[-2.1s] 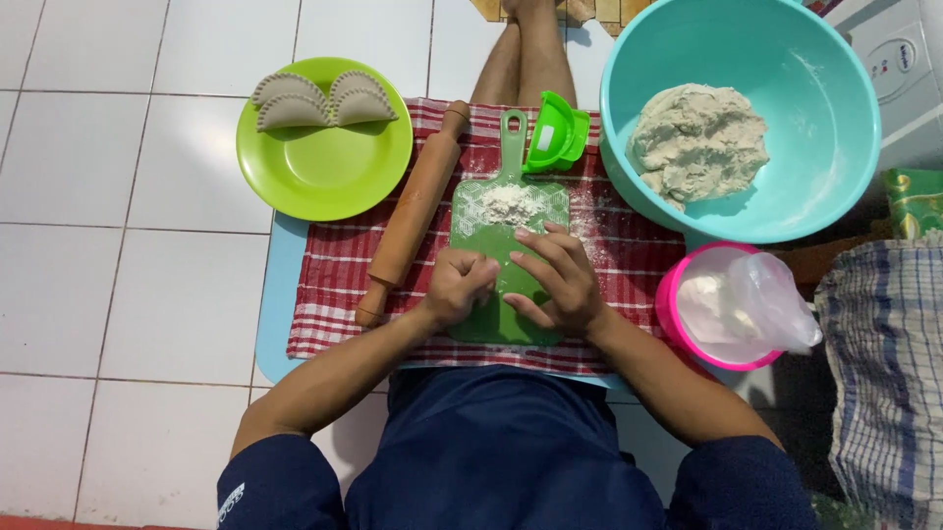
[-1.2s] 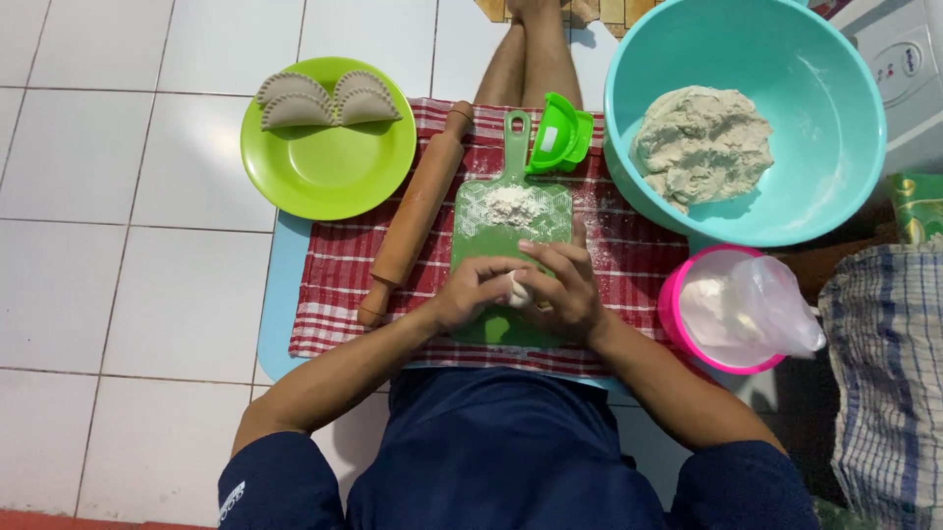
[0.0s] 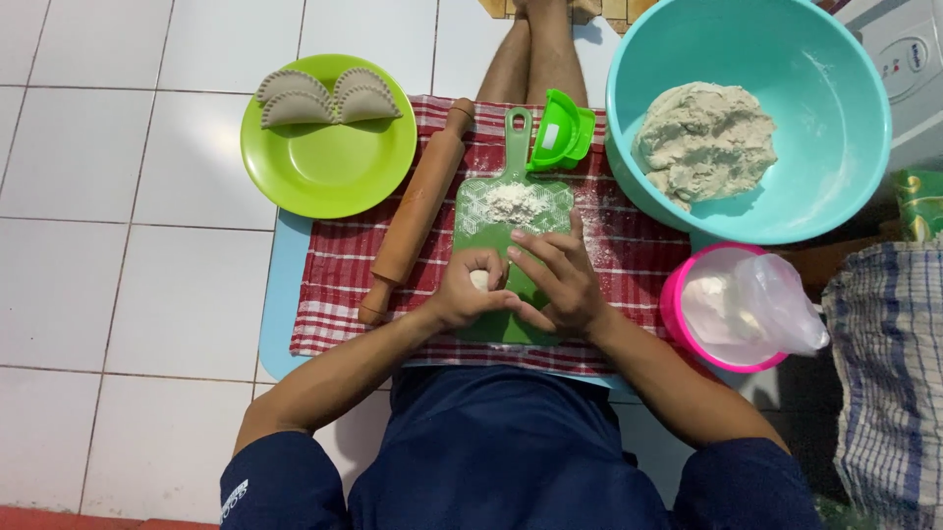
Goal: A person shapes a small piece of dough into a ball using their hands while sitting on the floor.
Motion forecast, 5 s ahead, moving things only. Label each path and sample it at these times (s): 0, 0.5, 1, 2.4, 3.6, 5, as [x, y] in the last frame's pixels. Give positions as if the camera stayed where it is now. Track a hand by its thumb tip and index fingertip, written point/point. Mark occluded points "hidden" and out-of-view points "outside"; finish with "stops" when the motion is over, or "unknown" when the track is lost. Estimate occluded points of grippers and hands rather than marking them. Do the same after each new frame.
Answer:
small ball of dough: [480, 280] [488, 278] [508, 274] [509, 273] [516, 282] [505, 267]
left hand: [518, 301]/[490, 289] [522, 294]/[515, 257] [524, 305]/[522, 261] [530, 300]/[538, 255] [526, 304]/[536, 278] [519, 276]/[518, 223]
right hand: [502, 296]/[506, 250] [493, 297]/[503, 253] [507, 287]/[514, 255] [513, 283]/[510, 259] [520, 285]/[516, 267] [512, 297]/[522, 246]

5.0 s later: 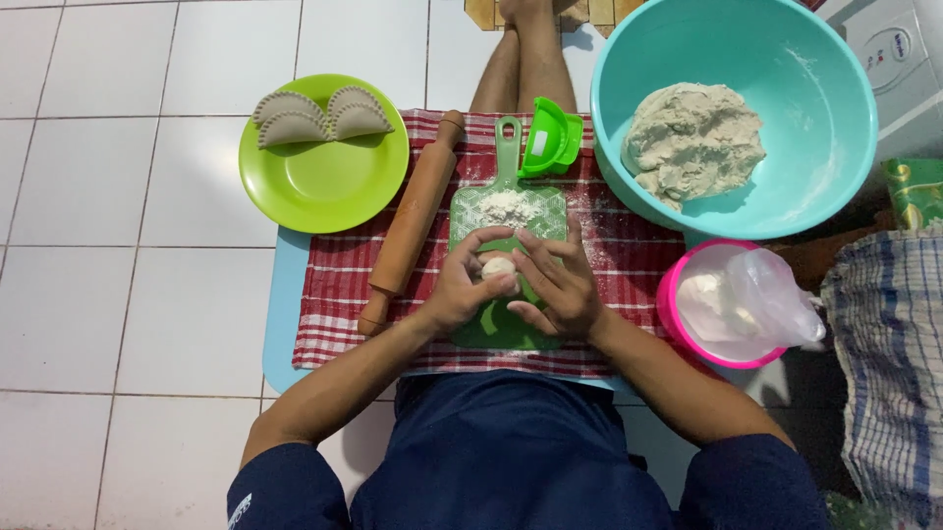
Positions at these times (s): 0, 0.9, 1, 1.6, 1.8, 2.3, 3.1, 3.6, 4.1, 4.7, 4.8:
small ball of dough: [498, 272] [501, 278] [504, 278] [512, 271] [507, 268] [491, 263] [465, 266] [491, 268] [505, 281] [487, 276] [478, 283]
left hand: [512, 280]/[510, 229] [523, 298]/[523, 254] [524, 304]/[522, 260] [521, 300]/[521, 244] [515, 286]/[514, 242] [502, 264]/[504, 249] [487, 253]/[484, 265] [501, 273]/[510, 241] [522, 302]/[524, 256] [515, 287]/[515, 268] [511, 291]/[500, 292]
right hand: [506, 302]/[513, 251] [505, 279]/[502, 258] [506, 281]/[503, 254] [511, 291]/[510, 253] [509, 287]/[508, 253] [521, 261]/[521, 251] [520, 266]/[524, 269] [504, 295]/[505, 248] [497, 286]/[501, 257] [489, 300]/[495, 254] [495, 310]/[495, 254]

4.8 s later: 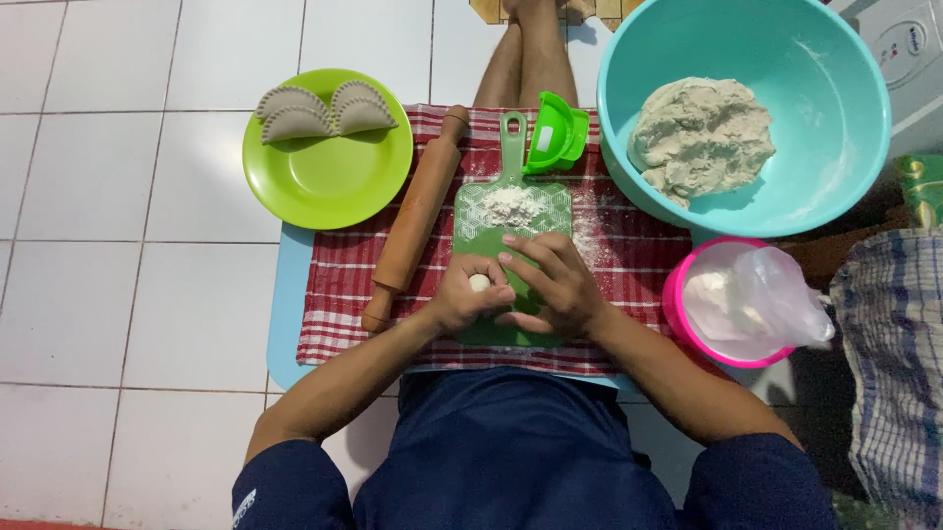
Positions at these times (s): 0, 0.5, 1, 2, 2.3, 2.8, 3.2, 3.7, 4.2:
small ball of dough: [480, 283] [504, 279] [511, 280] [511, 278] [511, 279] [509, 271] [511, 285] [506, 271] [505, 272]
left hand: [513, 291]/[502, 292] [515, 297]/[527, 253] [519, 286]/[523, 284] [526, 293]/[527, 279] [535, 312]/[533, 272] [519, 284]/[521, 281] [526, 315]/[530, 269] [520, 274]/[528, 279] [513, 271]/[527, 261]
right hand: [497, 310]/[496, 254] [496, 285]/[499, 257] [493, 293]/[501, 247] [498, 287]/[505, 249] [499, 293]/[510, 251] [506, 276]/[508, 240] [505, 295]/[509, 259] [504, 276]/[506, 250] [495, 295]/[509, 245]

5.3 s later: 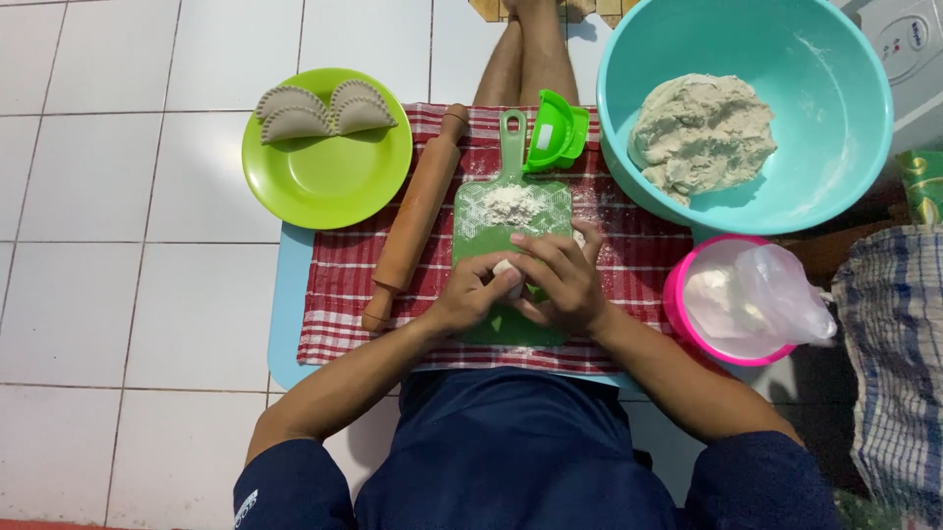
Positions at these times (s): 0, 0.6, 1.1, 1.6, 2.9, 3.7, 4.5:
small ball of dough: [507, 275] [509, 269] [513, 283] [506, 286] [512, 263] [486, 271] [475, 276]
left hand: [515, 268]/[529, 280] [520, 272]/[519, 290] [513, 283]/[533, 265] [527, 318]/[521, 277] [509, 275]/[521, 235] [511, 280]/[503, 261] [497, 273]/[500, 264]
right hand: [498, 281]/[506, 250] [499, 285]/[513, 242] [501, 293]/[510, 255] [503, 300]/[505, 262] [519, 301]/[511, 259] [520, 292]/[518, 257] [506, 310]/[505, 269]

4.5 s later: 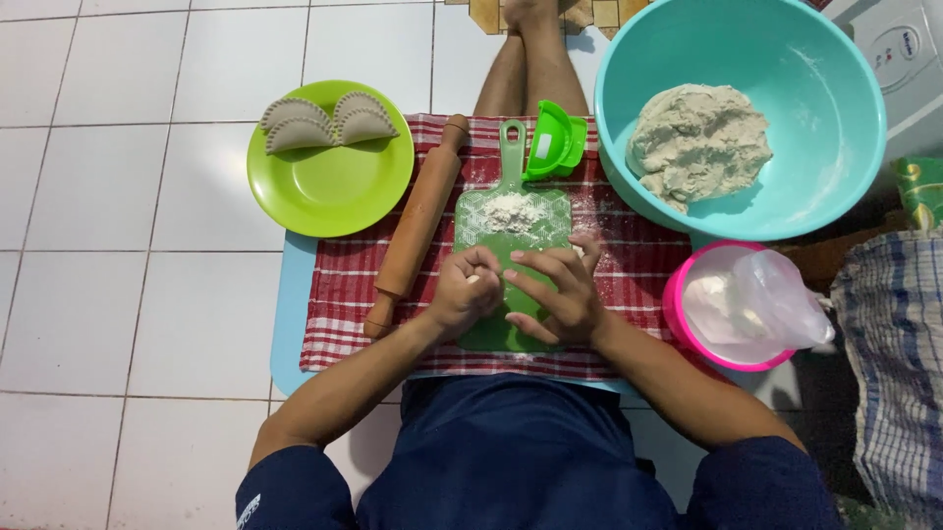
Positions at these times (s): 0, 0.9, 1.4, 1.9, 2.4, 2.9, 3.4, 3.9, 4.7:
small ball of dough: [474, 280] [530, 270] [547, 285] [542, 281] [538, 278] [543, 288] hidden hidden [498, 274]
left hand: [495, 276]/[498, 267] [496, 254]/[499, 251] [495, 253]/[490, 270] [500, 252]/[496, 253] [479, 238]/[485, 237] [474, 238]/[475, 212] [488, 249]/[488, 273] [527, 288]/[516, 238] [508, 273]/[517, 261]
right hand: [505, 312]/[503, 271] [516, 280]/[527, 246] [523, 288]/[525, 271] [527, 281]/[547, 294] [519, 279]/[527, 260] [525, 278]/[532, 279] [529, 300]/[540, 309] [504, 301]/[506, 275] [501, 285]/[507, 262]

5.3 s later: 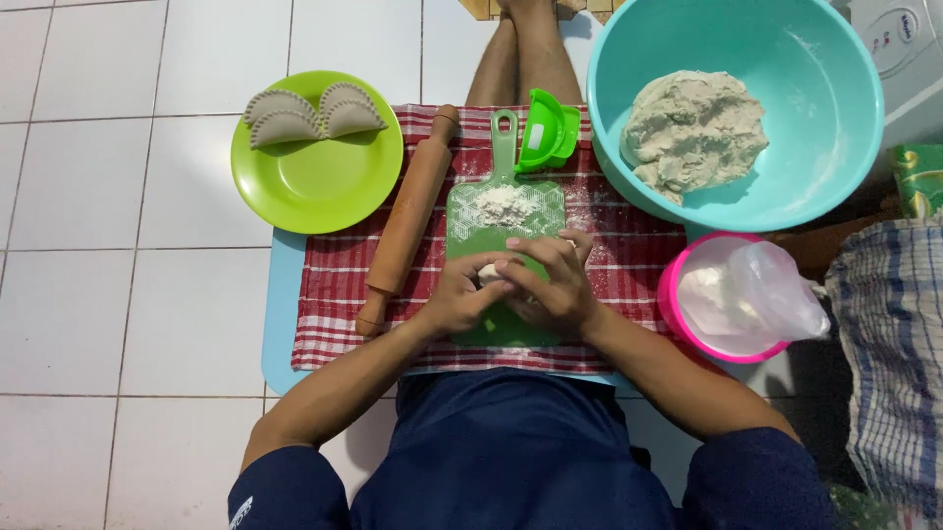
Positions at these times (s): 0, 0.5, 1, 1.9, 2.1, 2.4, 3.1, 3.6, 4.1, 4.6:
small ball of dough: [492, 274] [479, 275] [467, 276] [468, 271] [463, 273] [463, 283] [459, 277] [467, 275] [500, 293] [509, 284]
left hand: [512, 285]/[519, 264] [482, 277]/[514, 262] [503, 281]/[488, 275] [489, 260]/[496, 257] [485, 261]/[485, 282] [489, 278]/[467, 302] [480, 262]/[470, 288] [489, 270]/[485, 256] [505, 320]/[520, 235] [517, 299]/[522, 257]
right hand: [498, 277]/[499, 263] [492, 287]/[488, 280] [487, 311]/[486, 265] [499, 293]/[498, 248] [500, 293]/[499, 248] [499, 293]/[499, 249] [501, 293]/[499, 247] [499, 295]/[500, 251] [489, 301]/[493, 274] [503, 288]/[502, 263]

